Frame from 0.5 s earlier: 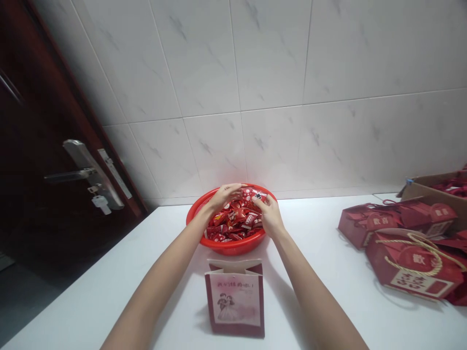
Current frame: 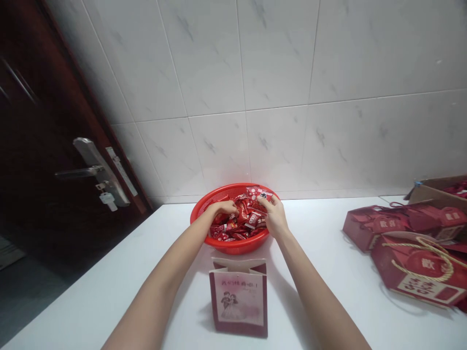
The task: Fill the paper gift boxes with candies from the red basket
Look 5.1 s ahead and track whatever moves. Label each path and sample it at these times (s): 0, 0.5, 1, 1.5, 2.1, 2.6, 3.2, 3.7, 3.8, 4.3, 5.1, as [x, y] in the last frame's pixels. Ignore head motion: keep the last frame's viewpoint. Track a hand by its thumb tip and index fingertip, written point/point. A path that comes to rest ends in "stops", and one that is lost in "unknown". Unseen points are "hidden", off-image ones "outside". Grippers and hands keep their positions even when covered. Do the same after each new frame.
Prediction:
left hand: [236, 216]/[236, 216] [237, 201]/[235, 207] [239, 200]/[238, 199] [232, 226]/[233, 221] [238, 210]/[232, 212] [233, 227]/[234, 224] [244, 199]/[242, 203] [244, 199]/[237, 204] [245, 199]/[239, 202] [252, 185]/[248, 196] [243, 193]/[237, 187]

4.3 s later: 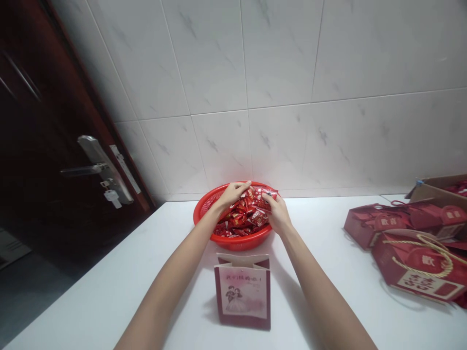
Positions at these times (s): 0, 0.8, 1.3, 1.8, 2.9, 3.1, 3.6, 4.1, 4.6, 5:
red gift box with pink label: [243, 293] [243, 293] [243, 293] [243, 293] [243, 293] [243, 293] [243, 293] [248, 296] [251, 297] [250, 305]
handful of red wrapped candies: [263, 195] [261, 194] [257, 193] [255, 194] [258, 191] [257, 192] [262, 197] [247, 240] [250, 263] [244, 282]
left hand: [255, 183]/[250, 194] [246, 190]/[240, 185] [247, 189]/[241, 182] [246, 190]/[243, 185] [241, 186]/[241, 181] [236, 188]/[236, 176] [236, 262]/[241, 273] [250, 271]/[257, 249] [244, 317]/[249, 258] [241, 327]/[243, 284]
right hand: [260, 192]/[260, 190] [262, 191]/[263, 189] [256, 192]/[255, 189] [253, 193]/[252, 190] [250, 190]/[249, 184] [251, 191]/[248, 186] [259, 196]/[256, 192] [252, 250]/[248, 229] [248, 274]/[243, 270] [247, 287]/[231, 285]

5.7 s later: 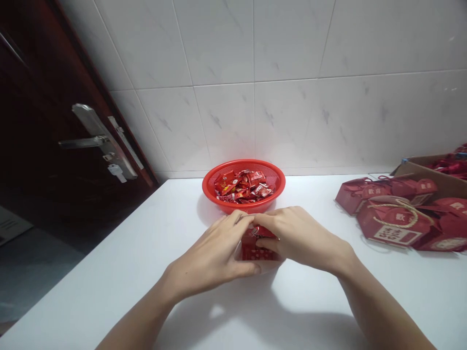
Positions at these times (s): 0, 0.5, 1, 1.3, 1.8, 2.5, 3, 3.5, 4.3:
red gift box with pink label: [259, 251] [257, 251] [255, 240] [257, 234] [258, 227] [266, 245] [265, 242] [269, 244] [278, 240]
handful of red wrapped candies: [259, 243] [256, 247] [247, 249] hidden hidden hidden hidden hidden hidden
left hand: [261, 263]/[259, 241] [266, 256]/[261, 237] [263, 259]/[265, 229] [261, 259]/[266, 226] [251, 252]/[264, 224] [257, 228]/[260, 209] [256, 220]/[262, 211] [263, 224]/[265, 223] [254, 213]/[266, 218]
right hand: [263, 236]/[260, 241] [267, 236]/[260, 239] [269, 256]/[269, 271] [261, 257]/[256, 261] [258, 241]/[254, 245] [277, 220]/[274, 196] [278, 223]/[273, 225] [287, 219]/[284, 230] [302, 221]/[297, 228]

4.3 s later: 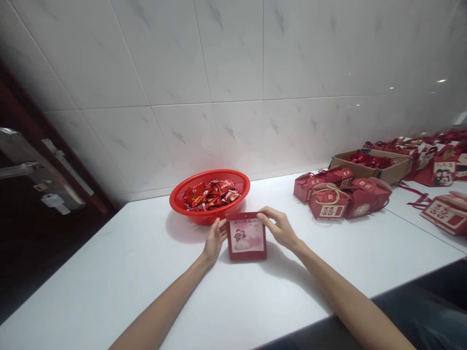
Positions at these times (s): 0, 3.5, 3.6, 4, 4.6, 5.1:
red gift box with wedding couple picture: hidden [163, 278] [181, 266] [231, 232] [231, 239] [231, 247]
left hand: [222, 217]/[235, 220] [125, 241]/[122, 237] unknown
right hand: [259, 213]/[259, 220] [247, 268]/[241, 246] [249, 262]/[246, 233] [254, 245]/[251, 220] [243, 256]/[239, 230] [243, 258]/[238, 232]

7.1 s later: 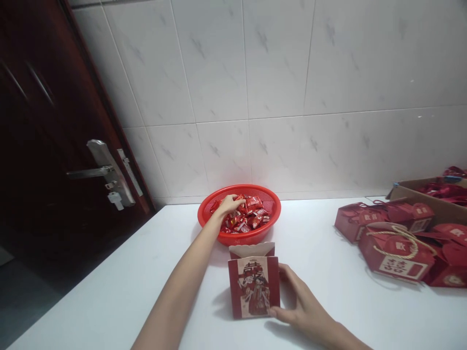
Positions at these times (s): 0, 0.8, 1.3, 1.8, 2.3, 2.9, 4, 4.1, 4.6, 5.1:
handful of red wrapped candies: hidden hidden hidden hidden [244, 203] [248, 197] [264, 191] [264, 190] [250, 201] [258, 192]
left hand: [245, 202]/[241, 204] [245, 237]/[248, 220] [244, 219]/[247, 215] [245, 207]/[246, 211] [249, 203]/[250, 204] [251, 201]/[250, 194] [247, 201]/[241, 209] [247, 198]/[239, 207] [244, 188]/[235, 199] [249, 218]/[243, 217]
right hand: [270, 310]/[266, 268] [271, 312]/[266, 268] [271, 310]/[266, 270] [271, 312]/[266, 269] [285, 295]/[273, 262] [251, 198]/[251, 192] [261, 190]/[266, 190] [260, 190]/[263, 190] [246, 202]/[250, 201] [259, 190]/[260, 192]

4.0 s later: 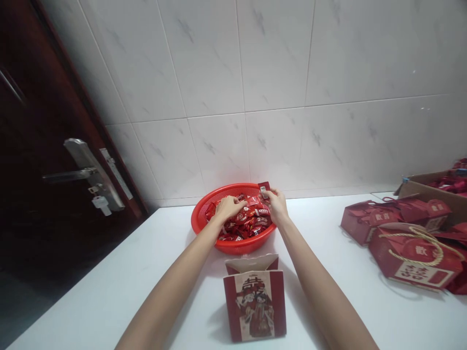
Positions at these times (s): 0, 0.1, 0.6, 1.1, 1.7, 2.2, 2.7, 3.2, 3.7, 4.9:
handful of red wrapped candies: [264, 191] [264, 190] [248, 203] [257, 192] [259, 191] [260, 190] [261, 191] [258, 191] [258, 192] [254, 197]
left hand: [245, 202]/[239, 211] [245, 200]/[237, 210] [241, 189]/[232, 200] [248, 221]/[242, 220] [239, 234]/[242, 225] [246, 208]/[243, 204] [251, 202]/[248, 194] [251, 190]/[248, 195] [248, 196]/[242, 183] [248, 190]/[239, 199]
right hand: [261, 191]/[266, 190] [260, 190]/[263, 190] [244, 204]/[249, 203] [259, 190]/[259, 192] [262, 190]/[262, 192] [261, 188]/[263, 191] [262, 189]/[266, 188] [261, 190]/[261, 189] [259, 190]/[260, 189] [254, 197]/[249, 190]

